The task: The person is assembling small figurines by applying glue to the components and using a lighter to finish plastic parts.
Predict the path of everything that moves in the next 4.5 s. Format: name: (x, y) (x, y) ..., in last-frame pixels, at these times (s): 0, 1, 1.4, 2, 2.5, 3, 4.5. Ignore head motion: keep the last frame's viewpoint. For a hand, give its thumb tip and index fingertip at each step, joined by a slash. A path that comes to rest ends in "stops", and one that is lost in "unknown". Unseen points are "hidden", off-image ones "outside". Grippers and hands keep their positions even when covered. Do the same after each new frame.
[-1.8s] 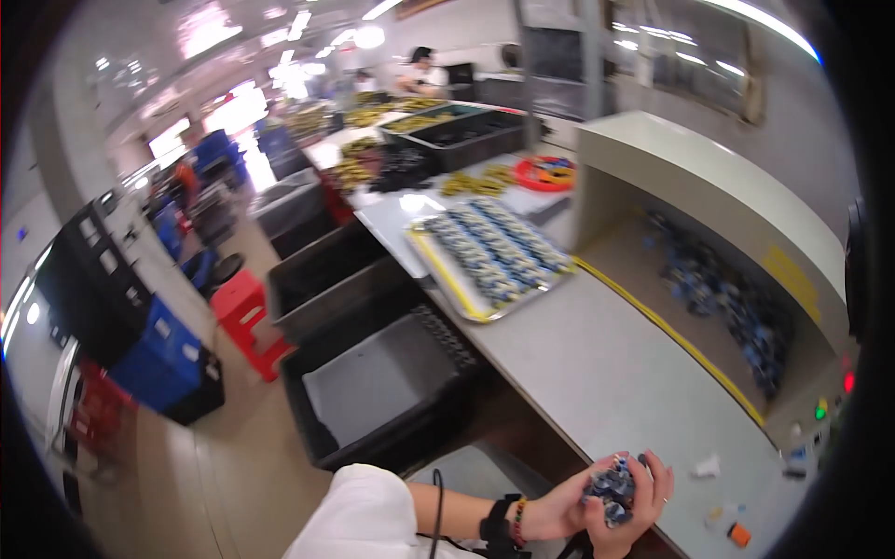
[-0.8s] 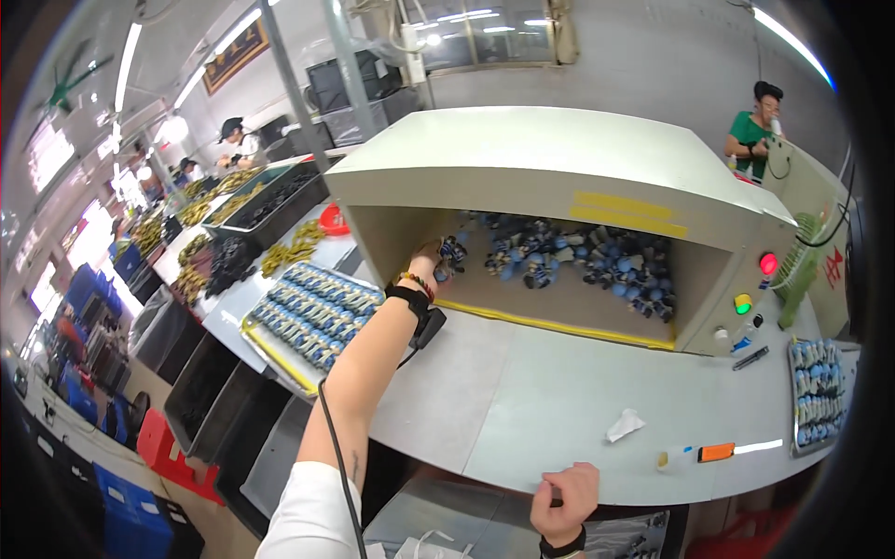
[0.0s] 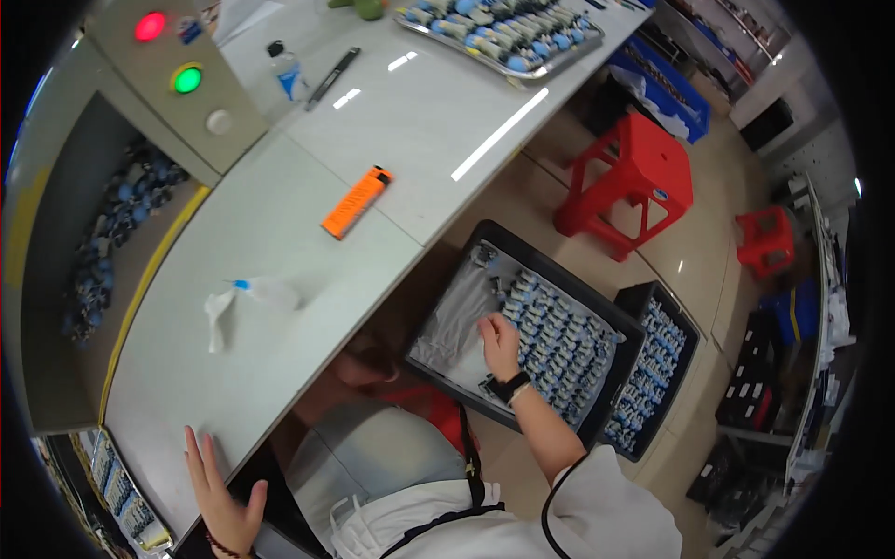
bunch of blue figurines: hidden (491, 269) (500, 289) (448, 385) (279, 518) (101, 346) hidden
left hand: (242, 477)/(203, 429) (227, 461)/(205, 429) (236, 456)/(206, 429) (264, 466)/(212, 431) (229, 484)/(257, 459) (93, 336)/(94, 330) (237, 472)/(210, 439)
right hand: (487, 330)/(487, 330) (484, 276)/(495, 262) (481, 293)/(494, 284) (466, 389)/(447, 366) (287, 540)/(253, 502) (319, 379)/(317, 372) (505, 346)/(505, 302)

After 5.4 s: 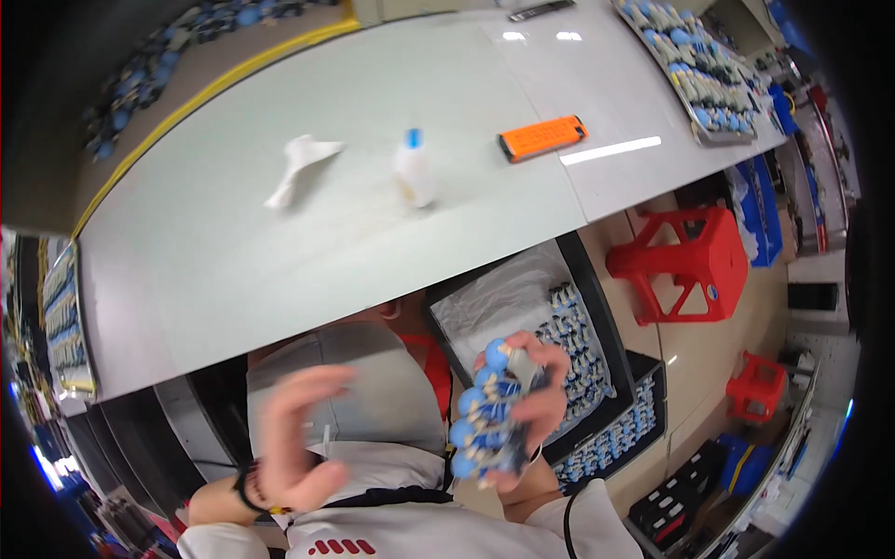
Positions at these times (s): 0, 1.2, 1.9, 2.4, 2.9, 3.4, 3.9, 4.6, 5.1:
bunch of blue figurines: (492, 412) (198, 34) hidden hidden hidden hidden hidden hidden hidden
bunch of blue figurines: hidden hidden (555, 294) (519, 316) (263, 434) (62, 164) hidden hidden hidden
pile of blue figurines: (161, 59) (161, 59) (161, 59) (161, 59) (161, 59) (161, 59) (177, 41) (179, 50) (177, 51)
left hand: (340, 466)/(329, 374) (217, 69)/(216, 47) (206, 183)/(206, 122) (223, 199)/(220, 123) (189, 421)/(278, 342) (71, 146)/(73, 148) (181, 42)/(178, 23) (144, 62)/(138, 47) (150, 67)/(140, 55)
right hand: (485, 464)/(517, 407) (469, 408)/(465, 379) (538, 308)/(562, 288) (524, 293)/(543, 281) (277, 490)/(297, 428) (291, 321)/(286, 260) (271, 321)/(292, 279) (265, 323)/(273, 281) (257, 322)/(269, 282)

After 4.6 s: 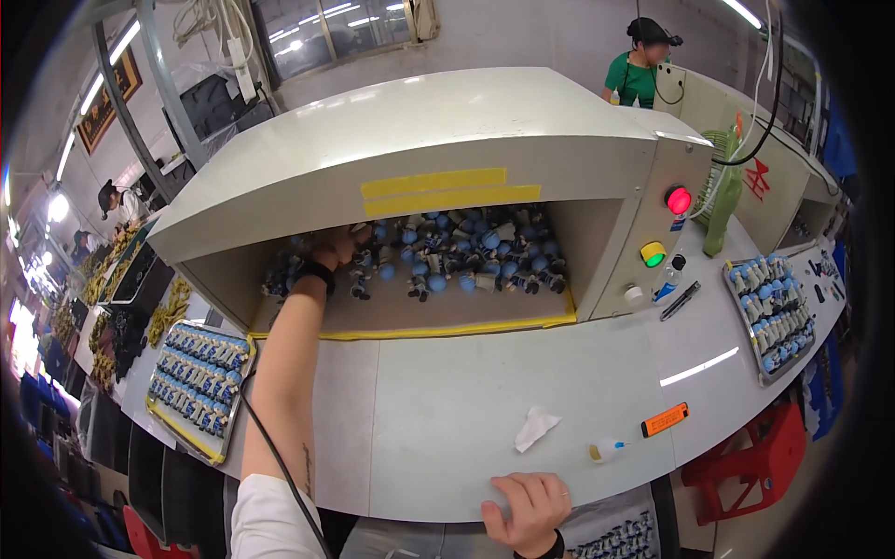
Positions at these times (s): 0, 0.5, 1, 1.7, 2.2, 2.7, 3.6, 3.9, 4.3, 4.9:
left hand: (375, 234)/(366, 210) (381, 243)/(367, 219) (436, 240)/(429, 210) (372, 232)/(363, 210) (359, 256)/(348, 225) (406, 231)/(398, 214) (452, 234)/(447, 216) (418, 243)/(418, 231) (468, 276)/(476, 265) (440, 283)/(434, 245)

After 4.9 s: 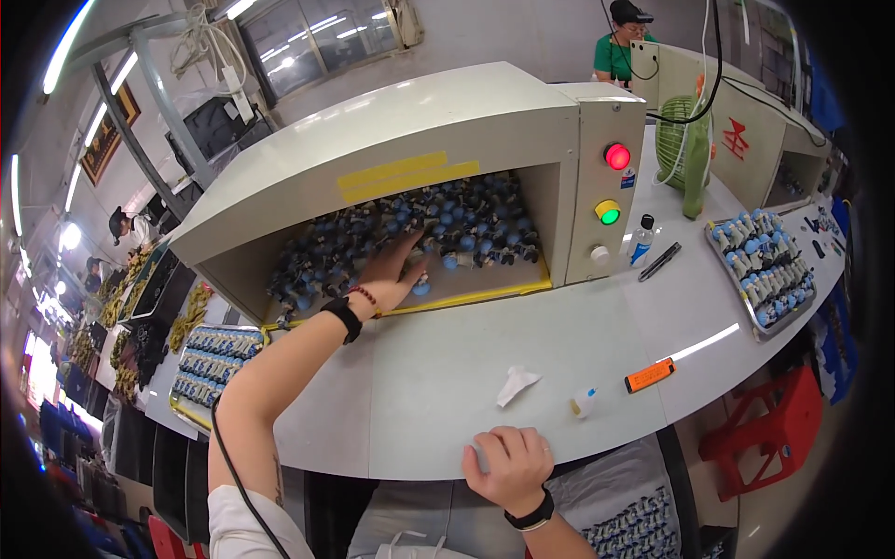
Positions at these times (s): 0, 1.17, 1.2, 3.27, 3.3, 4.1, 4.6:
left hand: (421, 264)/(413, 232) (325, 304)/(295, 293) (324, 300)/(294, 289) (387, 455)/(388, 440) (388, 464)/(389, 448) (293, 476)/(296, 445) (492, 266)/(495, 246)
right hand: (476, 446)/(486, 442) (481, 442)/(487, 438) (480, 442)/(486, 438) (540, 494)/(536, 495) (543, 498)/(540, 499) (579, 397)/(618, 371) (572, 405)/(586, 400)

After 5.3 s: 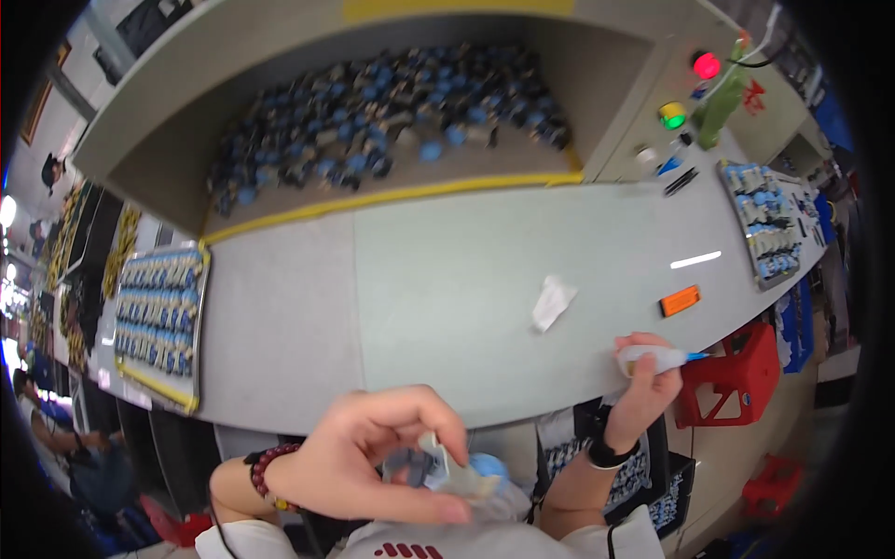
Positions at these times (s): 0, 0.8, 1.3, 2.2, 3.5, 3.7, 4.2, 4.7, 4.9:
glue bottle with blue nozzle: (652, 359) (581, 404) (622, 408) (532, 454) (646, 439) (641, 438) (636, 440) (631, 443) (622, 447)
blue figurine with grey coat: (459, 475) (397, 383) (403, 414) (414, 419) (432, 425) (435, 427) (431, 421) (418, 424) (415, 418)
left hand: (472, 511)/(455, 453) (406, 400)/(425, 390) (403, 437)/(426, 411) (410, 439)/(432, 408) (448, 466)/(452, 423) (447, 466)/(452, 426) (448, 457)/(446, 431) (452, 460)/(450, 411) (444, 455)/(450, 398)
right hand: (644, 353)/(637, 341) (566, 407)/(543, 366) (592, 412)/(571, 360) (504, 471)/(477, 417) (647, 439)/(598, 408) (643, 436)/(592, 408) (639, 437)/(587, 413) (630, 438)/(581, 417) (621, 436)/(572, 417)

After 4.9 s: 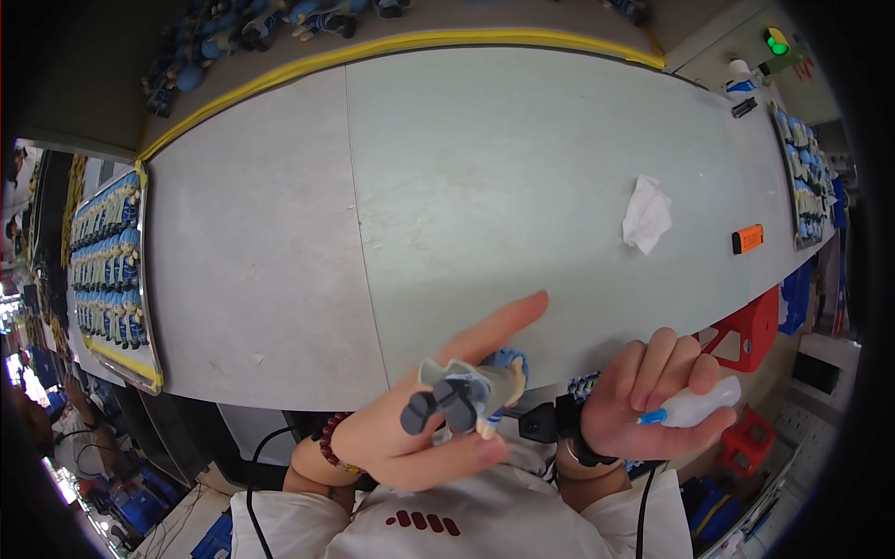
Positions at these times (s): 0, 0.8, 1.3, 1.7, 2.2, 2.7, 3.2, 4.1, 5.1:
glue bottle with blue nozzle: (695, 405) (668, 426) (663, 419) (628, 444) (602, 444) (656, 449) (728, 375) (705, 263) (705, 263)
blue figurine with grey coat: (468, 393) (459, 419) (444, 407) (427, 419) (437, 420) (440, 402) (466, 429) (514, 438) (562, 426)
left hand: (524, 454)/(519, 354) (493, 469)/(514, 384) (498, 428)/(506, 382) (454, 430)/(491, 394) (464, 429)/(501, 382) (502, 421)/(497, 369) (513, 448)/(521, 383) (540, 464)/(540, 436) (532, 469)/(550, 391)
right hand: (734, 414)/(695, 391) (712, 453)/(647, 420) (712, 447)/(639, 401) (657, 491)/(604, 430) (600, 502)/(571, 426) (645, 512)/(614, 440) (756, 398)/(741, 337) (697, 405)/(730, 317) (540, 473)/(576, 376)

